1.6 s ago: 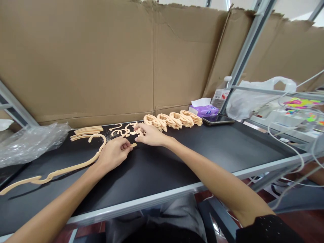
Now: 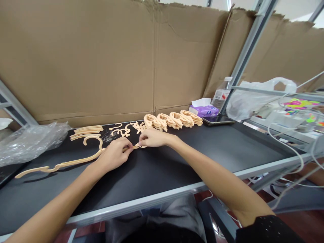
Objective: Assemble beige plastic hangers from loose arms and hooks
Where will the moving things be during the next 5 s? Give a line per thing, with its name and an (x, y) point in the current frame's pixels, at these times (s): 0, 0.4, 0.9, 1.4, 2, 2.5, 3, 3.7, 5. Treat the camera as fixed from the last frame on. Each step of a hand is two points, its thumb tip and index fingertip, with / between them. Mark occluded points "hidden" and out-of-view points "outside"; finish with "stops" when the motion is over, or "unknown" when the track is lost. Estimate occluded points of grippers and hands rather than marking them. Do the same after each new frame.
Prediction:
beige folding plastic hanger: (100, 151) (101, 151) (102, 151) (99, 150) (97, 149) (92, 154) (98, 150) (116, 109) (122, 113)
short beige hanger end piece: (141, 145) (141, 146) hidden hidden hidden (136, 117) (120, 119) (145, 98) hidden
left hand: (132, 148)/(132, 151) (133, 148)/(132, 151) (132, 148)/(133, 151) (131, 148)/(129, 151) (128, 142)/(127, 145) (125, 135)/(123, 137) (129, 139)/(129, 139) (104, 120)/(110, 124) (101, 123)/(102, 120)
right hand: (141, 145)/(142, 148) (142, 145)/(141, 149) (141, 145)/(140, 148) (141, 144)/(140, 147) (133, 140)/(133, 140) (129, 133)/(129, 134) (131, 130)/(131, 136) (146, 110)/(144, 115) (141, 117)/(141, 124)

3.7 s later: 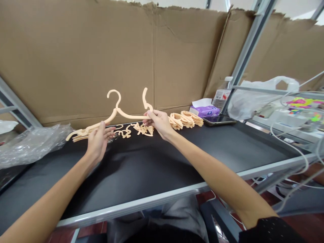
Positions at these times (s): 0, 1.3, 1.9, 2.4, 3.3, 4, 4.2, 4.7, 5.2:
beige folding plastic hanger: (117, 111) (123, 114) (119, 128) (128, 145) (130, 145) (131, 153) (138, 157) (208, 140) (208, 136)
left hand: (105, 121)/(111, 126) (102, 125)/(103, 122) (103, 125)/(110, 125) (133, 140)/(132, 132) (131, 154)/(132, 131) (127, 163)/(136, 141) (129, 157)/(134, 138) (88, 134)/(88, 128) (77, 140)/(74, 135)
right hand: (147, 112)/(144, 116) (142, 118)/(142, 125) (137, 129)/(140, 135) (133, 139)/(132, 142) (137, 153)/(128, 136) (136, 166)/(131, 152) (146, 171)/(144, 160) (207, 145)/(209, 146) (204, 140)/(208, 138)

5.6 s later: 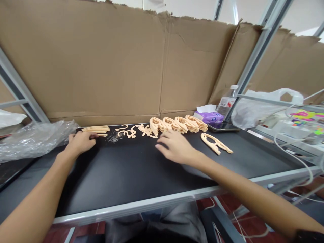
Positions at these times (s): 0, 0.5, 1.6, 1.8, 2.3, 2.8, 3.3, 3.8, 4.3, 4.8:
curved beige hanger arm: (98, 135) (102, 138) (118, 150) (111, 152) (118, 156) (118, 150) (120, 151) (119, 148) (121, 148) (121, 148)
beige hanger hook: (126, 133) (126, 133) (129, 137) (129, 137) (127, 132) (139, 122) (137, 132) stops
left hand: (94, 139)/(97, 136) (101, 139)/(104, 136) (128, 149)/(125, 150) (126, 147)/(125, 145) (126, 152)/(124, 152) (128, 150)/(124, 151) (130, 150)/(128, 152) (132, 149)/(128, 153) (132, 149)/(131, 154) (132, 149)/(132, 154)
right hand: (157, 145)/(158, 144) (130, 144)/(130, 144) (131, 140)/(135, 143) (130, 142)/(134, 144) (133, 138)/(134, 139) (134, 134)/(134, 135) (134, 144)/(134, 141) (136, 145)/(136, 142) (136, 145)/(137, 143) (137, 146)/(137, 144)

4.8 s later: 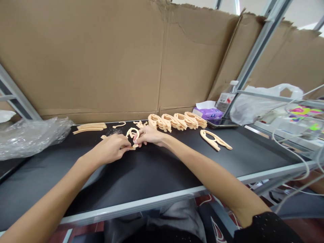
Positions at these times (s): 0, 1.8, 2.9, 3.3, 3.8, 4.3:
right hand: (134, 143)/(135, 142) (135, 143)/(135, 142) (134, 145)/(135, 144) (133, 146)/(133, 145) (136, 138)/(134, 135) (138, 138)/(136, 140)

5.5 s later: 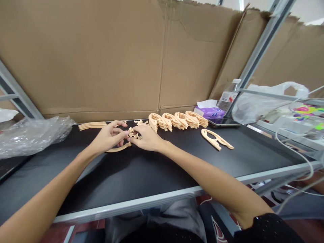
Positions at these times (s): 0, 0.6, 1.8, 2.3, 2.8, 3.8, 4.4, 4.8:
curved beige hanger arm: (116, 150) (115, 150) (112, 144) (111, 139) (112, 138) (114, 138) (115, 138) hidden
beige hanger hook: (132, 132) (132, 133) (126, 129) (120, 124) (123, 132) (122, 131) (122, 136) (121, 129)
curved beige hanger arm: hidden (139, 123) (148, 123) (144, 125) (145, 126) (145, 126) (144, 127) (144, 123)
left hand: (130, 132)/(127, 127) (128, 134)/(125, 136) (128, 141)/(125, 142) (126, 139)/(126, 138) unknown
right hand: (129, 138)/(130, 137) (136, 124)/(138, 127) (134, 128)/(136, 126) (134, 136)/(134, 135) (134, 136)/(133, 135) (134, 133)/(132, 133) (134, 135)/(131, 136) (134, 130)/(133, 130)

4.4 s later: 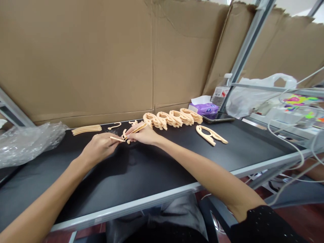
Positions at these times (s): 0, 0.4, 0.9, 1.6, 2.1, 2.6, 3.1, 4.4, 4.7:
curved beige hanger arm: (108, 141) hidden hidden hidden hidden hidden hidden (107, 135) (109, 137)
beige hanger hook: (116, 138) (114, 132) (112, 123) (114, 135) (113, 139) (115, 142) (116, 144) (117, 146) (116, 144)
left hand: (121, 142)/(123, 143) (120, 137)/(121, 135) (121, 134)/(120, 130) (120, 134)/(120, 135) (117, 136)/(119, 136) (118, 138)/(121, 137) (120, 138)/(123, 138) (119, 142)/(122, 141) (119, 141)/(122, 140)
right hand: (128, 137)/(125, 138) (128, 132)/(126, 132) (128, 130)/(127, 129) (129, 130)/(127, 129) (127, 131)/(124, 130) (127, 132)/(124, 132) (127, 133)/(124, 134) (128, 137)/(125, 138) (128, 136)/(125, 137)

